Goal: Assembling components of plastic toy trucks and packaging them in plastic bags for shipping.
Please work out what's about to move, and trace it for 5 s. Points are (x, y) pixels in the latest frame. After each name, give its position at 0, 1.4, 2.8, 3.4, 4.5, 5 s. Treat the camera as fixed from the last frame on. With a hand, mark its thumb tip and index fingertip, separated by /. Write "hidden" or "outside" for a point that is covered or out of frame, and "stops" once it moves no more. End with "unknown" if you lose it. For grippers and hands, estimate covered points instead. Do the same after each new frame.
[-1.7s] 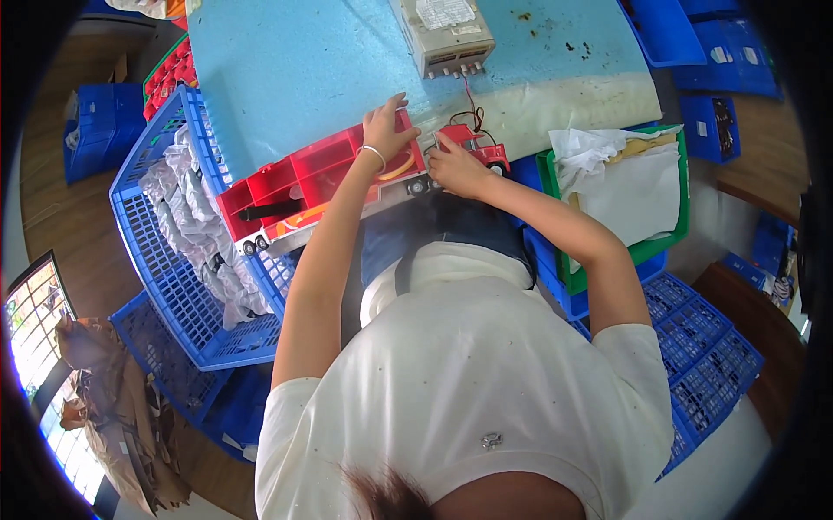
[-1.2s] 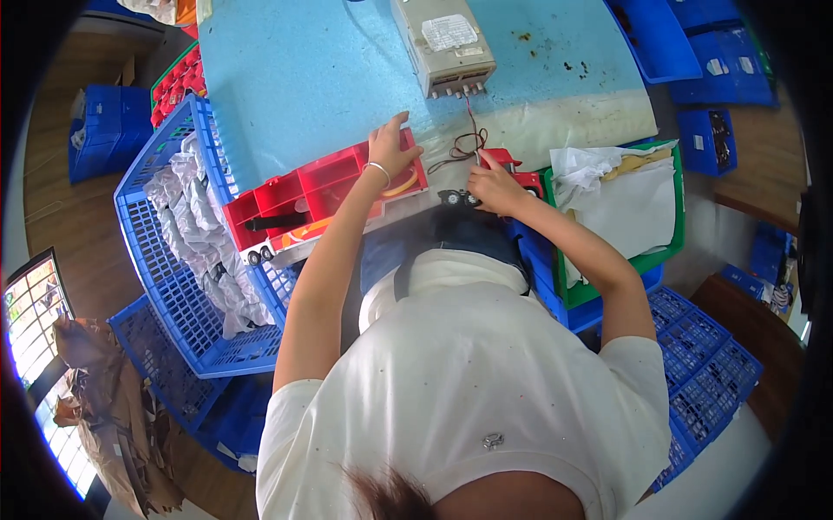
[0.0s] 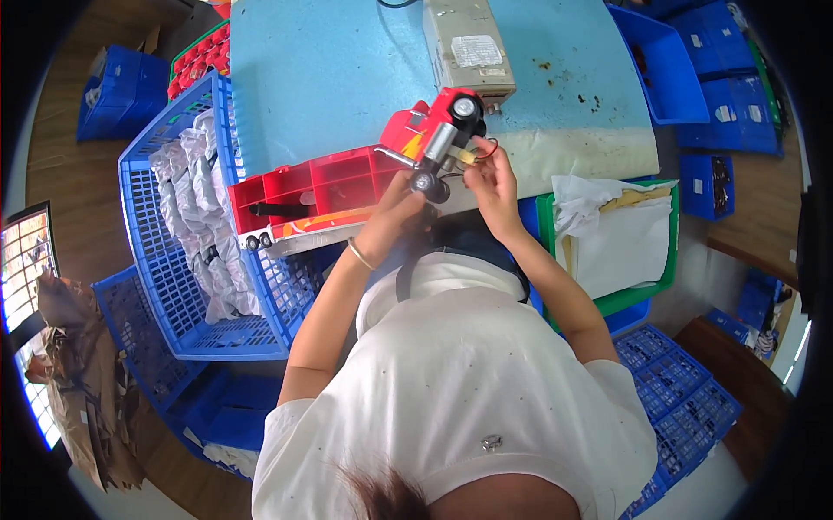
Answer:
red toy truck cab: (436, 136) (324, 168) (324, 168) (324, 168) (383, 161) (461, 224)
yellow tape roll: hidden (438, 168) (427, 148) (422, 169) hidden (405, 176)
power test plug with red and black wires: (462, 156) hidden hidden hidden (465, 178) hidden
left hand: (421, 191)/(428, 173) (411, 175)/(421, 166) (435, 174)/(435, 153) (430, 160)/(432, 164) (361, 207)/(367, 199) (420, 255)/(425, 242)
right hand: (473, 166)/(469, 152) (459, 169)/(473, 152) (460, 161)/(466, 149) (455, 160)/(458, 161) (385, 172)/(389, 173) (458, 221)/(463, 223)

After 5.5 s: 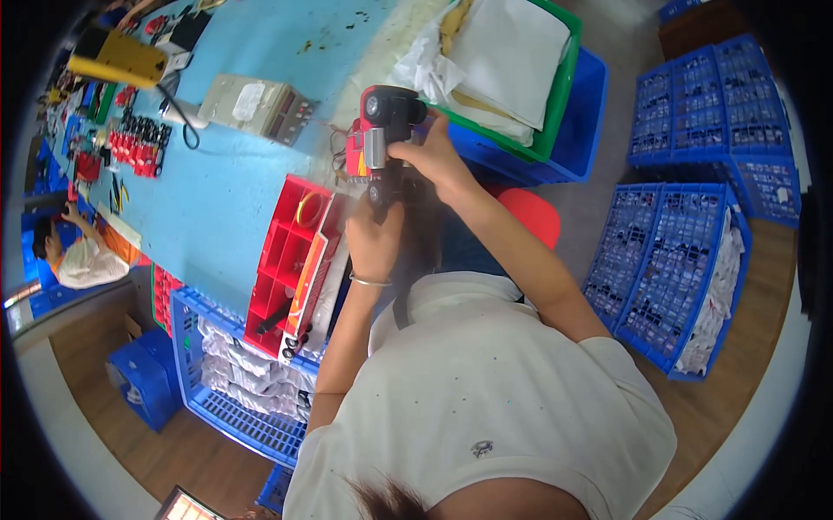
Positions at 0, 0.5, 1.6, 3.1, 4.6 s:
red toy truck cab: (385, 140) (555, 74) (616, 100) hidden hidden
left hand: (396, 206)/(385, 195) (511, 145)/(512, 105) (594, 95)/(583, 109) (359, 176)/(340, 161) (380, 360)/(375, 359)
right hand: (389, 144)/(425, 108) (525, 91)/(538, 84) (614, 131)/(621, 103) (549, 138)/(552, 146) (515, 200)/(509, 194)

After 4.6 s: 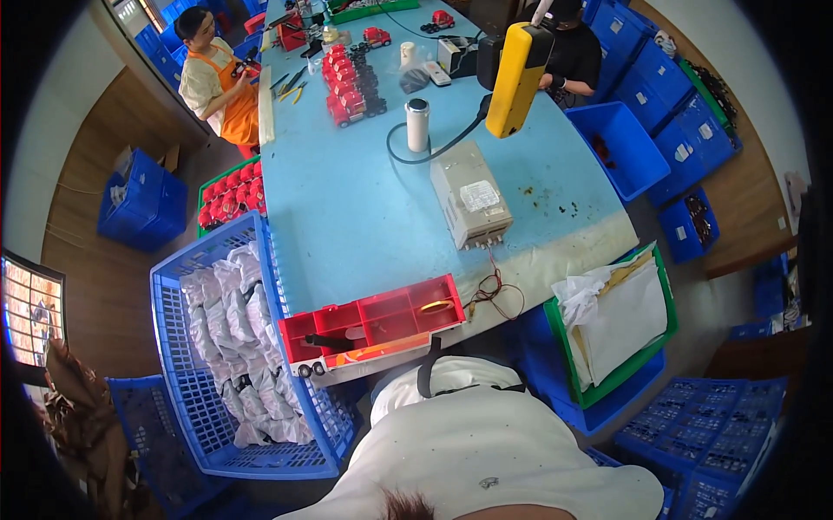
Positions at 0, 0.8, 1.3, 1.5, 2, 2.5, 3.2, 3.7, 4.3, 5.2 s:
red toy truck cab: hidden (534, 186) (537, 192) (563, 229) (468, 324) (422, 286) (493, 259) (478, 278) (489, 289) (432, 286)
power test plug with red and black wires: (469, 309) (469, 309) (469, 309) (469, 309) (489, 299) (519, 282) (522, 275) (517, 321) (527, 325) (488, 308)
left hand: (348, 430)/(345, 426) (345, 397)/(342, 394) (407, 361)/(402, 341) (464, 327)/(460, 292) (466, 345)/(462, 316) (411, 305)/(409, 290) (462, 261)/(503, 272) (453, 302)/(461, 257) (484, 318)/(437, 242) (430, 302)/(396, 270)
right hand: (536, 412)/(536, 405) (537, 340)/(542, 338) (535, 189)/(552, 182) (566, 233)/(578, 217) (490, 303)/(495, 296) (527, 264)/(514, 268) (509, 286)/(520, 264) (526, 351)/(530, 334) (530, 380)/(523, 380) (493, 315)/(499, 306)

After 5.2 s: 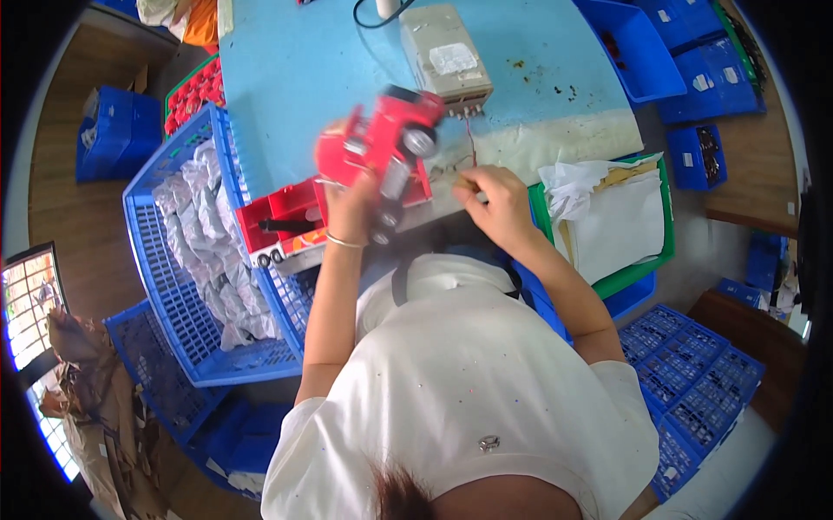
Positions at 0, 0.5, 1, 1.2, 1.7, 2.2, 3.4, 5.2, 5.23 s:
red toy truck cab: (380, 153) (314, 199) (313, 211) (313, 211) (313, 211) (313, 211) (313, 211) (347, 171) (348, 171)
yellow tape roll: hidden (396, 182) (383, 178) (397, 153) (407, 154) hidden (388, 191) stops
small strip of tape: hidden hidden hidden hidden (428, 157) (472, 139) (417, 154) hidden hidden
left hand: (372, 171)/(339, 137) (329, 212)/(274, 199) (378, 203)/(379, 187) (392, 185)/(405, 178) (410, 171)/(411, 168) (403, 166)/(401, 158) (404, 152)/(407, 153) (345, 209)/(311, 179) (345, 210)/(311, 180)
right hand: (457, 191)/(465, 181) (410, 176)/(415, 170) (404, 173)/(396, 166) (420, 157)/(417, 146) (440, 156)/(446, 155) (486, 140)/(491, 141) (426, 154)/(434, 150) (410, 148)/(406, 94) (416, 135)/(417, 84)

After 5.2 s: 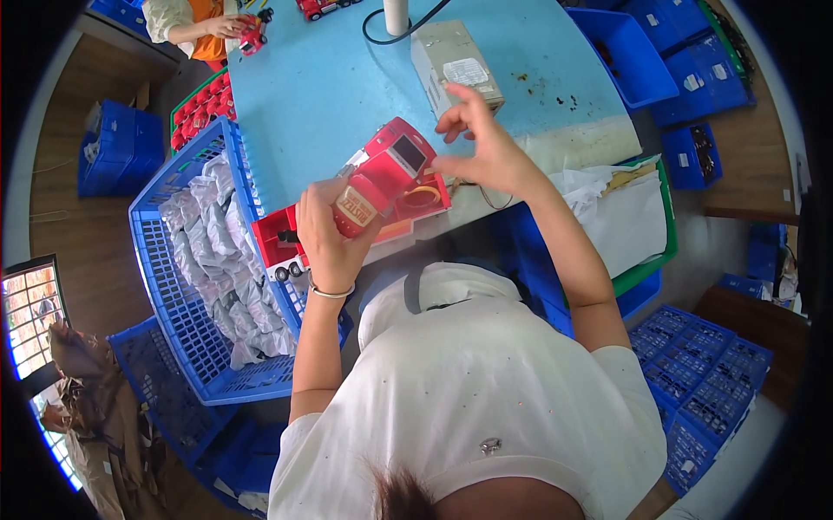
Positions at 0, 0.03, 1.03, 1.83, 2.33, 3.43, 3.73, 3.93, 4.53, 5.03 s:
red toy truck cab: (380, 178) (381, 178) (464, 192) (613, 318) (582, 288) hidden hidden (578, 285) (578, 285) hidden
red toy truck cab: hidden hidden hidden hidden (594, 104) (594, 104) (571, 100) (564, 103) (571, 99) (648, 150)
left hand: (379, 214)/(349, 184) (379, 215)/(350, 184) (430, 223)/(438, 196) (619, 295)/(629, 279) (600, 230)/(600, 219) (497, 44)/(474, 18) (508, 31)/(487, 34) (506, 37)/(487, 38) (488, 25)/(474, 24) (564, 143)/(546, 122)
right hand: (443, 155)/(438, 105) (451, 142)/(450, 95) (537, 186)/(563, 145) (616, 331)/(608, 319) (586, 271)/(579, 277) (575, 268)/(575, 266) (598, 274)/(600, 275) (590, 265)/(592, 265) (586, 247)/(590, 248) (643, 288)/(650, 294)

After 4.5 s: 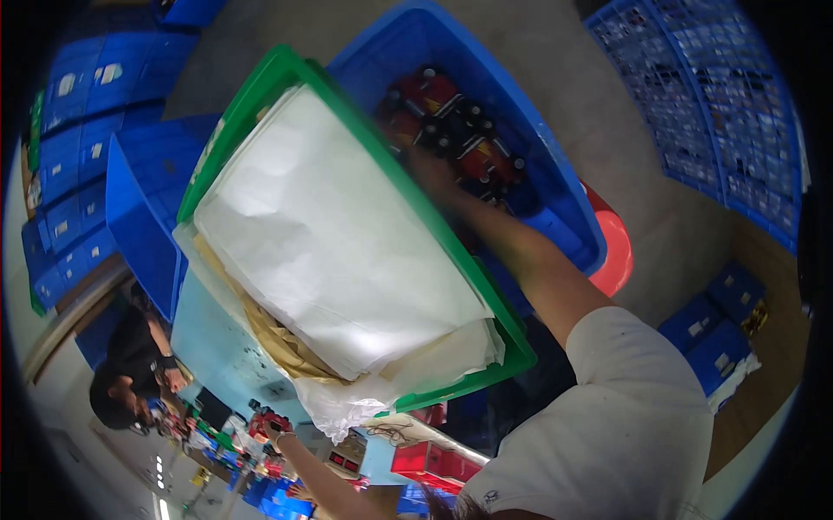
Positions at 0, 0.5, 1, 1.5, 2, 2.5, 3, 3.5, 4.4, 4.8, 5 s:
red toy truck cab: (268, 422) (273, 505) (418, 505) outside outside outside outside (370, 499) (405, 410) (407, 395) (392, 419)
power test plug with red and black wires: hidden hidden hidden (403, 417) outside outside outside hidden hidden hidden hidden
left hand: (258, 416)/(263, 413) (324, 476)/(316, 465) outside outside outside outside outside (370, 514)/(362, 494) (403, 438)/(376, 449) (401, 440)/(376, 449) (412, 456)/(388, 453)
right hand: (411, 165)/(409, 154) (437, 185)/(444, 139) outside (401, 420)/(397, 411) outside outside outside (398, 515)/(396, 513) (432, 425)/(424, 431) (434, 421)/(424, 423) (419, 453)/(410, 455)

